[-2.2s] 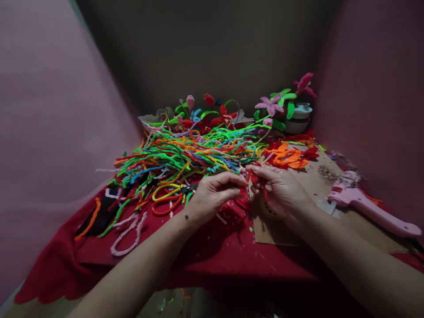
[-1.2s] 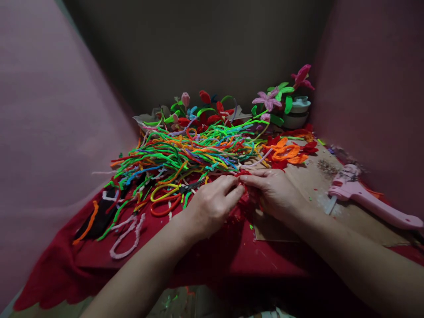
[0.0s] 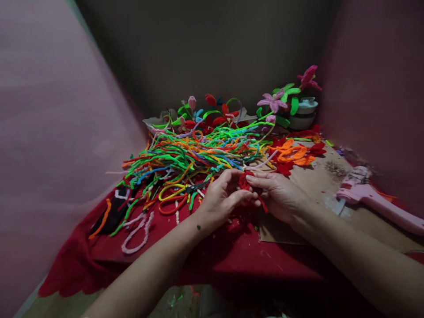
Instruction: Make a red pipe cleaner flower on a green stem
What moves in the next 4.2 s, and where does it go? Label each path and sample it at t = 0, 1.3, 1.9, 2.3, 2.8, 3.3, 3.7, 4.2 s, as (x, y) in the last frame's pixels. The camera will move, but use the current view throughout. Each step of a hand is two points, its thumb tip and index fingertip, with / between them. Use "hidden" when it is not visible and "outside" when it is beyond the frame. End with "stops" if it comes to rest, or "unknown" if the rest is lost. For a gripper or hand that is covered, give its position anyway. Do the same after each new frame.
red pipe cleaner petal: (246, 184) (246, 183) (246, 183) (246, 186) (248, 185) (248, 187) (246, 189) (239, 178)
left hand: (251, 191)/(247, 179) (236, 198)/(241, 171) (237, 195)/(239, 194) (243, 197)/(250, 201) (247, 189)/(248, 195) (247, 187)/(243, 189) (241, 182)/(240, 184) (237, 179)/(233, 180)
right hand: (243, 179)/(243, 179) (241, 183)/(243, 190) (245, 182)/(247, 180) (246, 177)/(246, 180) (244, 176)/(247, 181) (249, 172)/(252, 183) (247, 170)/(250, 183) (244, 181)/(247, 183)

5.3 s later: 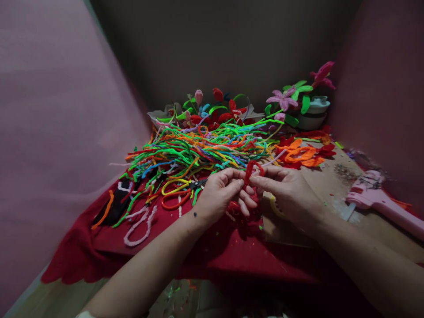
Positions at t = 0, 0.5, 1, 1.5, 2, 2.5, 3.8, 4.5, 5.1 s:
red pipe cleaner petal: (251, 178) (251, 181) (248, 188) (254, 180) (247, 187) (245, 185) (244, 188) stops
left hand: (252, 181)/(251, 181) (247, 184)/(248, 189) (243, 189)/(240, 191) (255, 190)/(250, 187) (247, 186)/(249, 182) (246, 183)/(245, 186) (247, 185)/(243, 191) (251, 185)/(246, 189) (249, 178)/(242, 186)
right hand: (251, 179)/(254, 186) (250, 178)/(249, 184) (251, 174)/(250, 177) (250, 178)/(246, 178) (244, 196)/(251, 206) (243, 193)/(245, 204) (249, 189)/(248, 193) (245, 197)/(250, 208) (241, 194)/(254, 204)

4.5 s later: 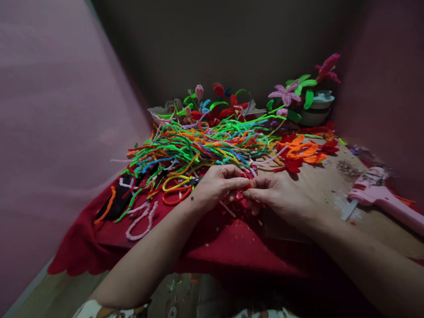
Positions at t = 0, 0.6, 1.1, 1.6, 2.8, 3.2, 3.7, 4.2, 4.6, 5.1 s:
red pipe cleaner petal: (247, 186) (244, 188) (245, 185) (245, 185) (261, 169) (262, 168) (260, 167) (252, 170) (251, 175) (247, 177)
left hand: (250, 181)/(246, 185) (249, 174)/(242, 182) (238, 162)/(242, 172) (249, 172)/(244, 180) (263, 184)/(255, 188) (266, 189)/(255, 194) (254, 175)/(250, 177) (251, 176)/(248, 178) (245, 182)/(245, 185) (241, 188)/(243, 188)
right hand: (244, 193)/(249, 204) (241, 190)/(254, 200) (243, 190)/(251, 201) (243, 192)/(254, 203) (255, 169)/(260, 179) (254, 170)/(262, 181) (253, 171)/(266, 184) (248, 182)/(251, 189) (249, 185)/(249, 190) (246, 189)/(251, 197)

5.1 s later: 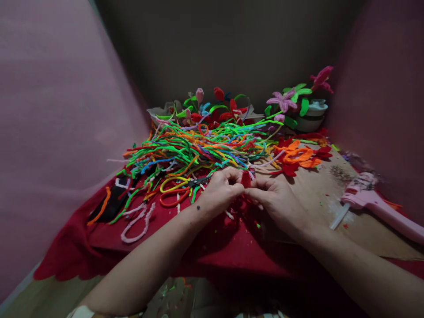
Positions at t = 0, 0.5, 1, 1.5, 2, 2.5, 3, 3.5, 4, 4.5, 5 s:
red pipe cleaner petal: (246, 180) (249, 176) (247, 181) (261, 163) (267, 161) (267, 163) (264, 169) (276, 162) (267, 179) (260, 177) (260, 167)
left hand: (241, 190)/(242, 191) (247, 187)/(246, 184) (254, 185)/(252, 186) (246, 158)/(247, 164) (264, 170)/(260, 166) (256, 176)/(263, 176) (260, 170)/(257, 178) (249, 163)/(249, 160) (256, 170)/(257, 194) (256, 181)/(252, 191) (244, 177)/(250, 176)
right hand: (245, 192)/(250, 200) (244, 186)/(250, 193) (248, 193)/(248, 197) (256, 173)/(266, 183) (258, 165)/(260, 167) (262, 166)/(268, 171) (264, 169)/(258, 172) (266, 165)/(269, 172) (264, 179)/(258, 182) (262, 169)/(260, 181) (268, 160)/(261, 169)

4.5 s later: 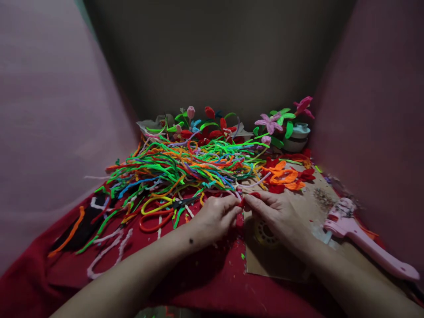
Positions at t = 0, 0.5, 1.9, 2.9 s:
red pipe cleaner petal: (246, 202) (247, 192) (291, 173) (281, 194)
left hand: (241, 209)/(238, 220) (230, 202)/(237, 201) (296, 165)/(295, 168) (213, 184)/(217, 167)
right hand: (247, 197)/(245, 209) (254, 187)/(247, 195) (230, 237)/(238, 231) (235, 242)/(248, 253)

